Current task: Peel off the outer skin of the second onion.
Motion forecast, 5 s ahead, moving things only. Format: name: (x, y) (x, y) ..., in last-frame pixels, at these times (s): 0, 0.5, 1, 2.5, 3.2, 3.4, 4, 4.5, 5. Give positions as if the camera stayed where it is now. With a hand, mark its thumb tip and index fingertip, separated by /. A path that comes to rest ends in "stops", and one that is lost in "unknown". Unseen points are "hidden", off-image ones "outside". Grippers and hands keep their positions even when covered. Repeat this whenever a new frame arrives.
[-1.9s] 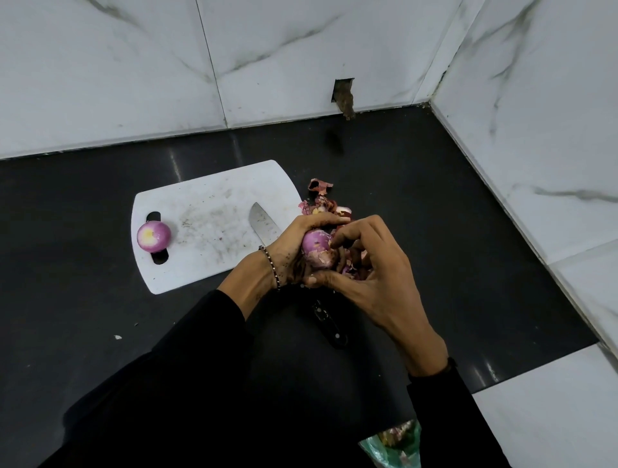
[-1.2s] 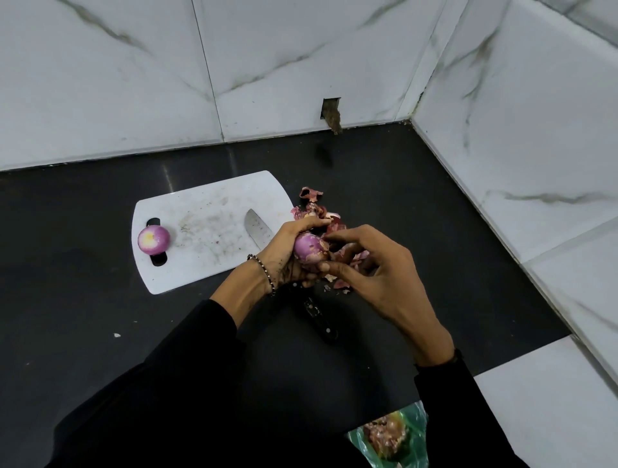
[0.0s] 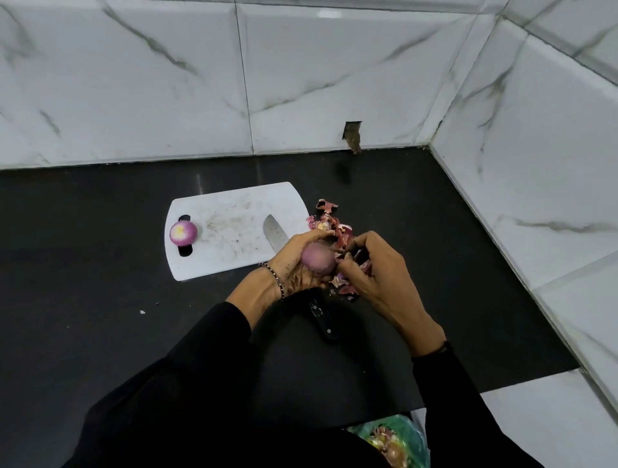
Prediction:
partly peeled red onion: (319, 257) (307, 261) (314, 258) (319, 246) (333, 249) (334, 248) (331, 254) stops
left hand: (336, 234)/(345, 251) (315, 227)/(330, 265) (317, 227)/(331, 259) (310, 213)/(323, 231) (335, 222)/(344, 258) (332, 219)/(340, 263) (329, 227)/(329, 263) (339, 241)/(335, 272) (339, 238)/(330, 272)
right hand: (341, 257)/(346, 254) (357, 244)/(354, 246) (346, 254)/(348, 249) (345, 261)/(342, 257) (350, 255)/(351, 236) (349, 254)/(346, 233) (336, 272)/(342, 255) (329, 280)/(338, 248) (330, 279)/(342, 247)

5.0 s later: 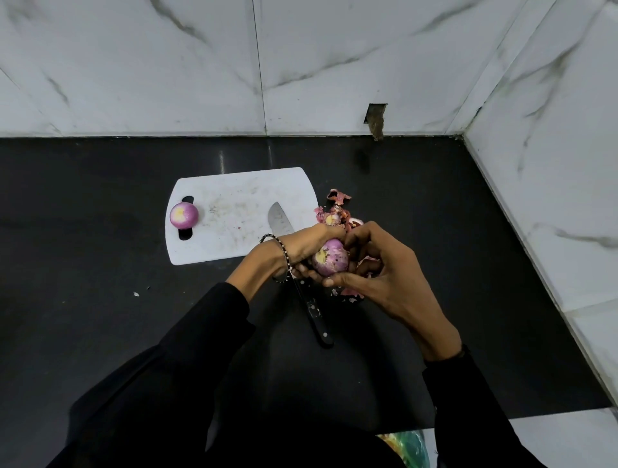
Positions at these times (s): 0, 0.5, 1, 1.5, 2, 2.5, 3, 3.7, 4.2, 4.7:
partly peeled red onion: (331, 258) (331, 258) (327, 261) (327, 259) (323, 261) (330, 251) (333, 244) (340, 250) (330, 246) (334, 242)
left hand: (346, 235)/(331, 272) (346, 236)/(336, 271) (350, 243)/(340, 268) (345, 236)/(339, 258) (341, 238)/(334, 260) (339, 219)/(344, 240) (344, 219)/(348, 229) (346, 269)/(345, 240) (326, 231)/(338, 243) (338, 218)/(348, 236)
right hand: (328, 282)/(345, 247) (329, 284)/(356, 259) (323, 284)/(342, 260) (323, 284)/(341, 251) (319, 282)/(336, 259) (333, 270)/(350, 246) (350, 251)/(352, 233) (357, 249)/(364, 243) (352, 250)/(354, 232) (327, 264)/(344, 236)

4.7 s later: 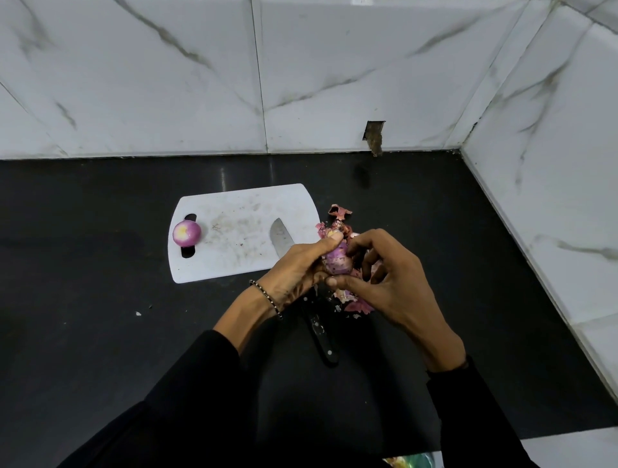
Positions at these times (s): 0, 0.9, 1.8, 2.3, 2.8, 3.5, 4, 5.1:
partly peeled red onion: (337, 259) (341, 257) (334, 264) (327, 264) (331, 260) (331, 265) (336, 275) (342, 268)
left hand: (340, 234)/(350, 251) (346, 235)/(354, 261) (344, 235)/(339, 274) (329, 240)/(331, 270) (337, 237)/(342, 263) (339, 246)/(342, 260) (340, 254)/(344, 276) (343, 251)/(358, 265)
right hand: (331, 281)/(347, 252) (333, 276)/(351, 266) (353, 263)/(349, 251) (344, 287)/(347, 279) (368, 268)/(357, 259) (343, 273)/(343, 259) (330, 279)/(348, 284) (359, 265)/(361, 256)

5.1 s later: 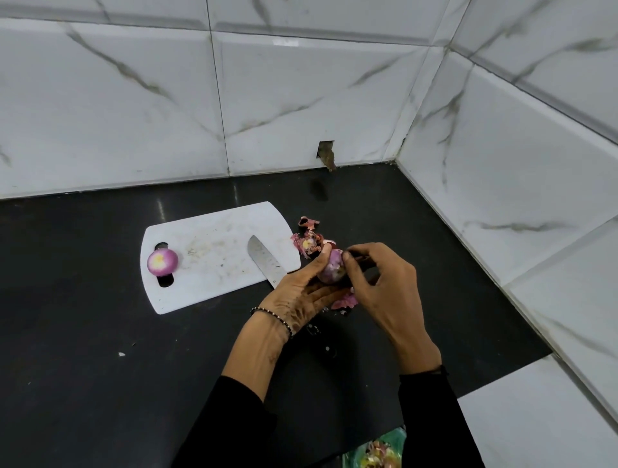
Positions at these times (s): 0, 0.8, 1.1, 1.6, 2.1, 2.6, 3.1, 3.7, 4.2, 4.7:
partly peeled red onion: (331, 266) (331, 270) (324, 269) (328, 266) (320, 260) (325, 260) (309, 264) (335, 278) (337, 293) (341, 279)
left hand: (332, 250)/(342, 263) (332, 253)/(339, 267) (327, 252)/(331, 265) (325, 249)/(331, 264) (320, 240)/(332, 251) (327, 245)/(333, 259) (310, 241)/(320, 263) (346, 290)/(341, 277) (351, 305)/(347, 286) (347, 286)/(348, 274)
right hand: (346, 261)/(346, 254) (349, 267)/(350, 260) (342, 264)/(341, 258) (347, 264)/(350, 250) (335, 264)/(338, 251) (339, 264)/(343, 260) (350, 273)/(349, 263) (361, 224)/(322, 230) (355, 240)/(321, 259) (376, 239)/(334, 258)

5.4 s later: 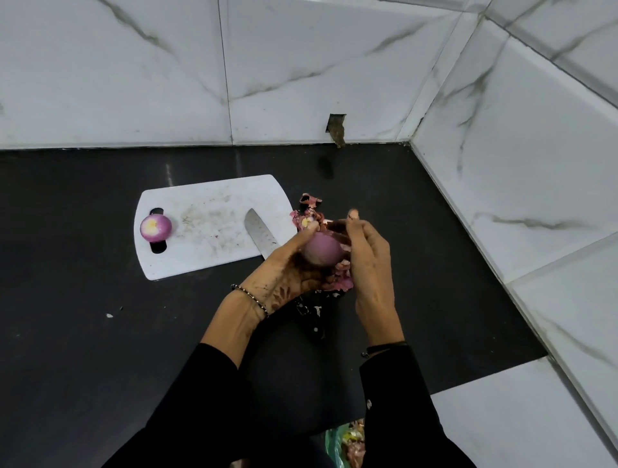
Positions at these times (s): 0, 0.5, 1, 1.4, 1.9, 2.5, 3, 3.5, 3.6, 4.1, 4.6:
partly peeled red onion: (323, 250) (314, 240) (317, 235) (322, 239) (323, 239) (328, 245) (321, 239) (314, 243) (311, 244) (290, 236) (301, 239)
left hand: (325, 223)/(337, 237) (311, 213)/(331, 230) (316, 211)/(337, 240) (323, 215)/(335, 240) (328, 226)/(339, 241) (327, 245)/(338, 241) (325, 233)/(332, 233) (312, 232)/(329, 247) (304, 221)/(326, 241) (293, 206)/(314, 230) (312, 214)/(322, 233)
right hand: (352, 212)/(330, 228) (319, 253)/(326, 226) (326, 249)/(335, 240) (336, 251)/(345, 231) (344, 241)/(343, 234) (354, 224)/(354, 216) (362, 207)/(335, 217) (369, 205)/(339, 209) (368, 206)/(342, 209) (292, 261)/(311, 227) (297, 263)/(309, 233)

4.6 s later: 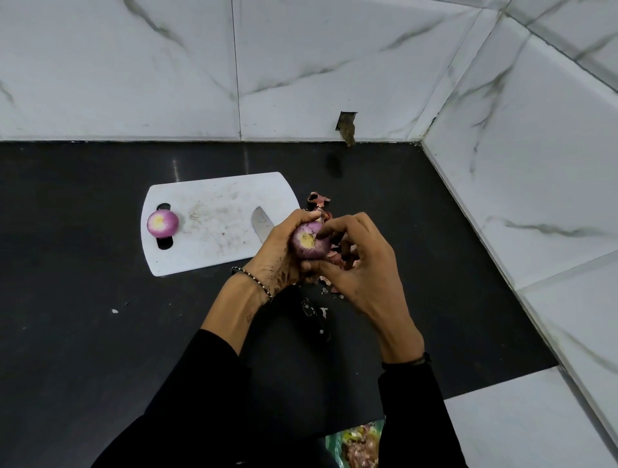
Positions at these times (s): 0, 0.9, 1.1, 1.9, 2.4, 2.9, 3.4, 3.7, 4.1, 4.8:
partly peeled red onion: (310, 240) (310, 245) (310, 245) (305, 243) (301, 234) (307, 238) (302, 232) (305, 228) (295, 225) (303, 237)
left hand: (323, 215)/(332, 234) (321, 219)/(321, 239) (321, 220)/(320, 245) (315, 219)/(317, 245) (306, 212)/(322, 232) (317, 219)/(326, 233) (299, 225)/(307, 225) (298, 217)/(310, 221) (290, 207)/(319, 229) (309, 214)/(325, 224)
right hand: (306, 265)/(319, 234) (306, 265)/(320, 241) (308, 265)/(322, 260) (300, 264)/(322, 255) (318, 242)/(324, 224) (313, 242)/(327, 240) (329, 248)/(332, 239) (335, 240)/(328, 229) (314, 236)/(322, 224) (285, 257)/(312, 232)

